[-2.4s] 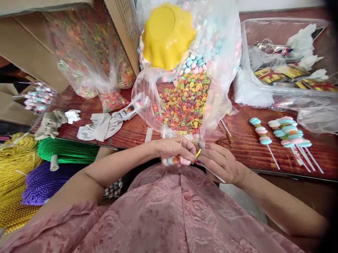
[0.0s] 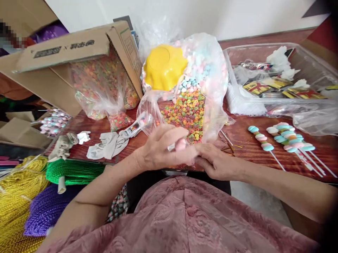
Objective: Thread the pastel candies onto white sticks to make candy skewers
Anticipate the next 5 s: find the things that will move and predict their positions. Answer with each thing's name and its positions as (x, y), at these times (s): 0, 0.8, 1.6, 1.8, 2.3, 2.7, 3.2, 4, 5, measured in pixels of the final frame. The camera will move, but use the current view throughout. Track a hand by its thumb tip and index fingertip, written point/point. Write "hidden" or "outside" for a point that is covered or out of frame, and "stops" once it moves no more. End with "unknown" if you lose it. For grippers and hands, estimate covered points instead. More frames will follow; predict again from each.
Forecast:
wrapped pastel candy skewer with pink end: (181, 145) (170, 144) hidden hidden hidden hidden hidden hidden hidden
pastel candy skewer with blue ends: (265, 143) (265, 143) (265, 143) (260, 143) (254, 135) (263, 137) (261, 141) (258, 147) (215, 143)
clear printed candy wrapper: hidden hidden hidden hidden (187, 143) (187, 143) (187, 143) (194, 146) (192, 142)
left hand: (188, 150)/(187, 143) (165, 142)/(163, 121) (159, 168)/(162, 168) (184, 154)/(187, 152) (183, 153)/(182, 155) (187, 153)/(183, 157) (185, 154)/(185, 156) (187, 159)/(186, 156) (191, 126)/(212, 134)
right hand: (194, 157)/(194, 162) (177, 152)/(179, 158) (262, 146)/(271, 150) (266, 153)/(268, 155) (270, 149)/(273, 145) (280, 128)/(279, 134) (289, 130)/(287, 136) (274, 138)/(274, 145) (259, 142)/(257, 148)

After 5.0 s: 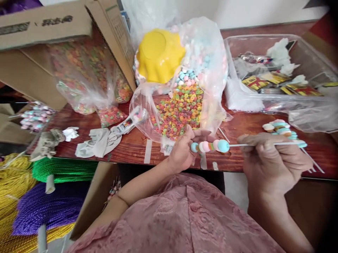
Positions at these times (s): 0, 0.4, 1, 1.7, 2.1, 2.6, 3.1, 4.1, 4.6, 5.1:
pastel candy skewer with blue ends: (218, 146) (224, 152) (201, 162) (195, 162) (191, 165) (190, 169) (210, 160) (222, 151) (228, 146) (237, 158)
clear printed candy wrapper: (191, 145) (179, 155) (184, 159) (179, 157) (181, 154) (181, 156) (178, 159) (183, 157) (181, 147) (184, 155)
left hand: (189, 122)/(210, 132) (188, 160)/(187, 154) (189, 170)/(188, 164) (192, 171)/(191, 162) (192, 166)/(191, 165) (190, 165)/(189, 167) (192, 172)/(190, 156) (184, 159)/(184, 158) (179, 151)/(180, 151) (174, 153)/(180, 153)
right hand: (262, 142)/(258, 149) (260, 148)/(258, 153) (221, 160)/(219, 165) (211, 163)/(208, 165) (200, 166)/(196, 169) (198, 166)/(194, 170) (236, 154)/(236, 158) unknown

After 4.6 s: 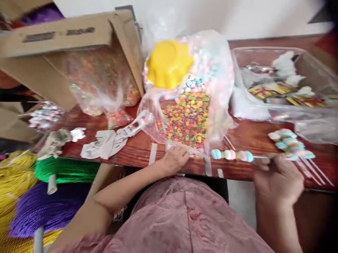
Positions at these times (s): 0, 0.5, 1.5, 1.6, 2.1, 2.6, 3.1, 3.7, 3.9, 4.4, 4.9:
pastel candy skewer with blue ends: (240, 155) (248, 168) (231, 164) (229, 163) (222, 162) (240, 167) (250, 176) (220, 139) (226, 134) (216, 142) (232, 163)
clear printed candy wrapper: (194, 154) (195, 161) (193, 164) (194, 163) (192, 164) (192, 163) (200, 155) (227, 122) (229, 119) (230, 128) (206, 138)
left hand: (186, 158)/(187, 157) (181, 160)/(188, 160) (188, 162)/(187, 161) (188, 162)/(189, 161) (186, 160)/(186, 161) (185, 159)/(185, 163) (197, 156)/(193, 161) (222, 122)/(214, 128) (221, 118)/(213, 127) (221, 131)/(212, 133) (204, 143)/(197, 143)
right hand: (284, 159)/(284, 172) (288, 170)/(289, 177) (252, 165)/(248, 166) (248, 165)/(244, 166) (232, 160)/(229, 163) (277, 168)/(275, 173) (295, 171)/(284, 177) (245, 130)/(237, 123) (256, 130)/(253, 118) (235, 131)/(227, 137) (263, 141)/(256, 142)

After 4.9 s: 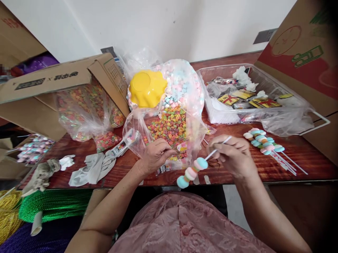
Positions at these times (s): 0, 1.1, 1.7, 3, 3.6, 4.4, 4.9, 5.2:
pastel candy skewer with blue ends: (196, 168) (230, 152) (208, 163) (201, 170) (198, 167) (193, 167) (193, 165) (189, 164)
clear printed candy wrapper: (180, 148) (178, 164) (186, 176) stops
left hand: (177, 153)/(172, 154) (174, 170)/(171, 173) (190, 163)/(191, 154) (182, 163)/(181, 162) (187, 164)/(189, 159) (181, 154)/(184, 151) (183, 157)/(188, 155) (181, 158)/(182, 146)
right hand: (215, 145)/(211, 147) (261, 152)/(269, 160) (234, 163)/(234, 168) (215, 182)/(209, 180) (212, 181)/(206, 178) (206, 179)/(200, 177) (205, 176)/(198, 176) (204, 176)/(198, 175)

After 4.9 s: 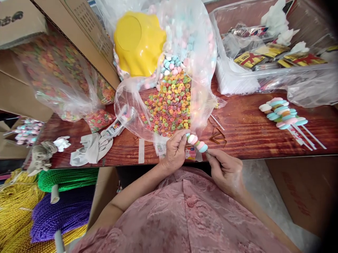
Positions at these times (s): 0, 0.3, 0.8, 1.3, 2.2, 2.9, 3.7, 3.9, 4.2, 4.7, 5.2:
pastel candy skewer with blue ends: (198, 144) (194, 143) (220, 163) (216, 156) (212, 157) (203, 157) (182, 154) (177, 155) (175, 147) (177, 152) (180, 148)
clear printed candy wrapper: (189, 153) (189, 153) (188, 153) (188, 152) (190, 157) (187, 155) (178, 153) (176, 154) (172, 148) (176, 152) (179, 149)
left hand: (187, 135)/(193, 132) (185, 136)/(186, 123) (182, 157)/(185, 154) (181, 158)/(183, 156) (178, 159)/(184, 161) (183, 156)/(184, 152) (188, 163)/(178, 157) (188, 162)/(179, 159) (181, 163)/(174, 152) (181, 162)/(177, 152) (182, 158)/(177, 151)
right hand: (211, 155)/(204, 155) (210, 155)/(203, 154) (238, 173)/(231, 172) (231, 167)/(227, 166) (230, 160)/(222, 161) (223, 163)/(215, 161) (200, 155)/(195, 159) (187, 154)/(185, 158) (183, 146)/(189, 149) (185, 148)/(187, 150) (189, 145)/(189, 149)

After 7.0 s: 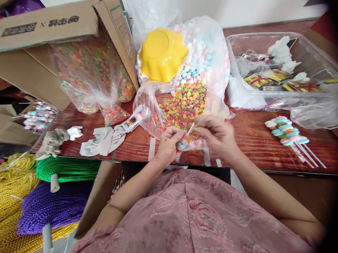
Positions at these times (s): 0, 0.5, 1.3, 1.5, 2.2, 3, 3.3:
pastel candy skewer with blue ends: (183, 143) (192, 145) (179, 160) (181, 165) (183, 170) (188, 158) (188, 160)
clear printed candy wrapper: (183, 143) (192, 143) (179, 160) (181, 165) (183, 170) (187, 159) (187, 161)
left hand: (187, 131)/(182, 136) (193, 136)/(196, 138) (197, 149)/(191, 159) (200, 162)/(192, 166) (201, 166)/(194, 172) (197, 154)/(193, 157) (198, 154)/(195, 157)
right hand: (197, 130)/(195, 130) (195, 137)/(195, 139) (199, 150)/(186, 148) (202, 153)/(198, 157) (204, 162)/(199, 166) (240, 150)/(239, 152) (239, 150)/(237, 153)

